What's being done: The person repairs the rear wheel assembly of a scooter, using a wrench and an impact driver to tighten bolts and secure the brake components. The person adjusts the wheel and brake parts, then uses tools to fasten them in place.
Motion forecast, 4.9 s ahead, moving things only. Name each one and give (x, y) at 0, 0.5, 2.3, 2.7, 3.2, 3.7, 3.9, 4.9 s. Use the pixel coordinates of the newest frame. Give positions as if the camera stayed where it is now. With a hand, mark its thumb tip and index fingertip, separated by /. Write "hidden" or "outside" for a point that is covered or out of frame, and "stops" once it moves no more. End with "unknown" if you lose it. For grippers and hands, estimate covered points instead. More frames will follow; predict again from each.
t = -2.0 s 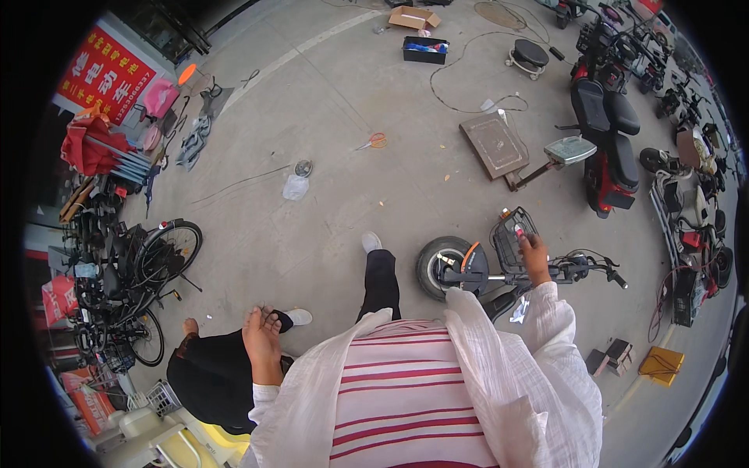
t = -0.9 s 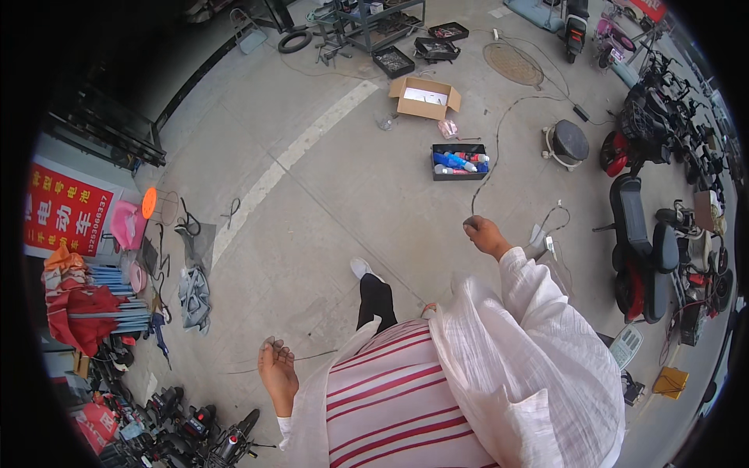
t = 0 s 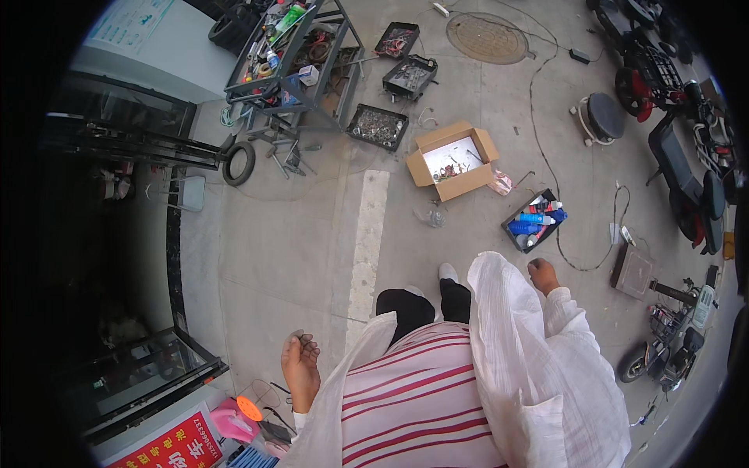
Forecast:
small metal nut: (298, 336) (269, 149) (372, 97) (380, 55) (399, 27) (547, 230) (598, 334) (679, 432)
left hand: (293, 337)/(300, 332) (270, 147)/(277, 151) (370, 97)/(372, 95) (378, 54)/(384, 55) (398, 25)/(407, 31) (542, 225)/(548, 229) (602, 330)/(605, 331) (682, 430)/(680, 432)
right hand: (531, 267)/(532, 268) (381, 156)/(382, 154) (332, 150)/(335, 151) (375, 166)/(376, 165) (310, 308)/(306, 308) (315, 313)/(311, 312) (380, 372)/(378, 367) unknown

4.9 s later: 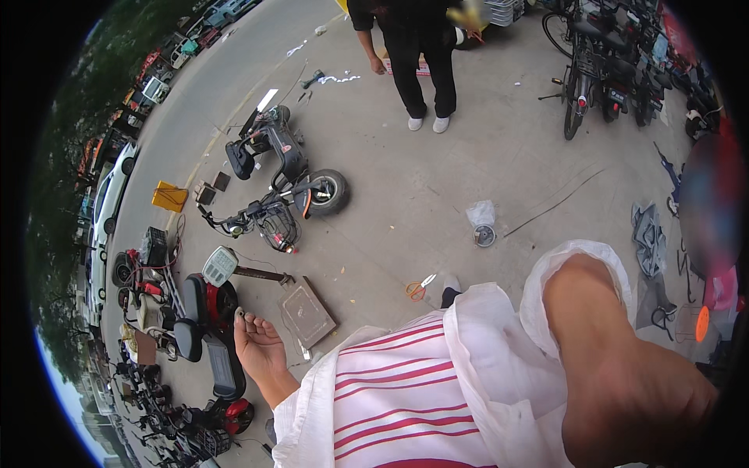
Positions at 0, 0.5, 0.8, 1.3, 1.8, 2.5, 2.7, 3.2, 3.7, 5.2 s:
small metal nut: (240, 311) (207, 181) (228, 96) (233, 80) (243, 74) hidden hidden hidden hidden hidden
left hand: (235, 320)/(237, 312) (208, 181)/(210, 179) (228, 95)/(231, 93) (231, 80)/(233, 80) (241, 75)/(243, 75) (285, 116)/(286, 118) (284, 122)/(285, 124) (280, 123)/(280, 126) stops

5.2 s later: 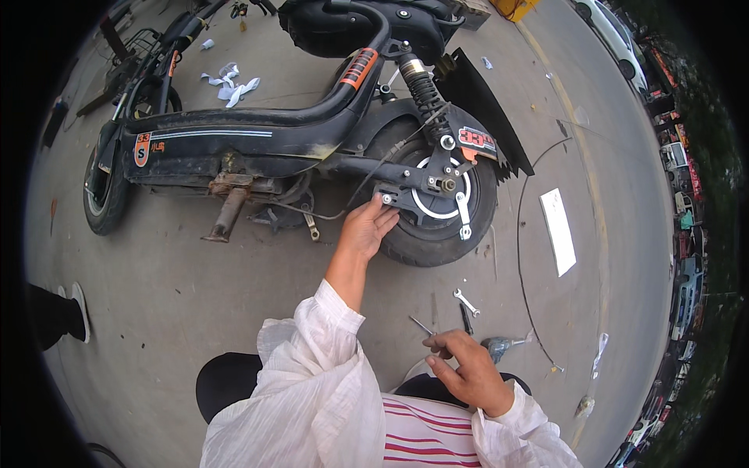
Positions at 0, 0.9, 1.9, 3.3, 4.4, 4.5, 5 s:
long black socket: (466, 318) (466, 318) (460, 255) (394, 201) (408, 202) stops
chrome socket: (521, 342) (518, 342) hidden (489, 344) stops
left hand: (375, 190)/(389, 197) (342, 177)/(349, 184) (369, 190)/(379, 193) (387, 191)/(404, 195) stops
right hand: (433, 363)/(432, 344) (477, 367)/(495, 367) (477, 269)/(478, 255) (417, 206)/(409, 200) (419, 209)/(424, 201) (419, 208)/(427, 205) (408, 212)/(424, 202)

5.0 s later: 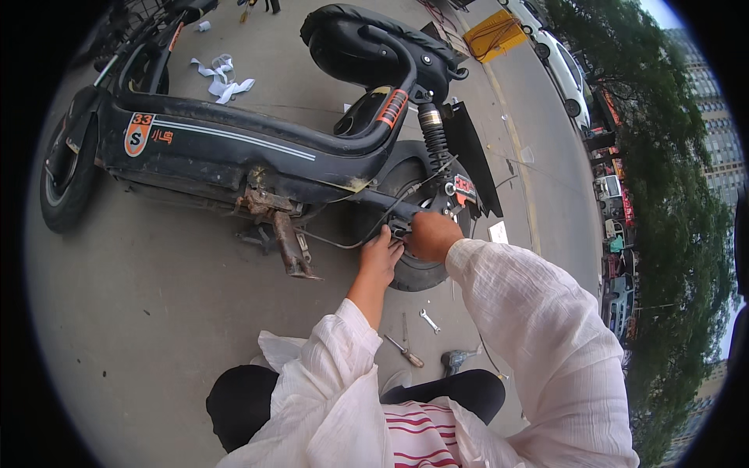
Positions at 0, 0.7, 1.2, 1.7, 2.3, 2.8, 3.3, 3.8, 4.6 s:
blue cordless impact driver: (455, 360) (455, 360) (439, 363) (434, 362) (453, 342) (453, 339) (438, 343) (420, 349) (466, 321)
long black socket: (404, 235) (375, 267) (406, 364) (406, 364) (406, 364) (406, 364) (392, 334) (456, 326) (455, 289)
chrome socket: (474, 352) (471, 354) (470, 354) (465, 353) (449, 312) (333, 320) (338, 370) (338, 370) hidden
left hand: (386, 224)/(395, 227) (375, 221)/(384, 224) (362, 216)/(369, 219) (362, 215)/(367, 217) (410, 294)/(403, 280) (326, 330)/(313, 322) (364, 343)/(364, 331) (418, 335)/(417, 325) (399, 261)/(390, 238)
right hand: (411, 243)/(423, 235) (477, 240)/(475, 233) (432, 381)/(445, 381) (433, 372)/(446, 367) (461, 350)/(459, 346) (452, 350)/(449, 335) (443, 353)/(443, 337) (439, 365)/(436, 347) (462, 341)/(459, 323)

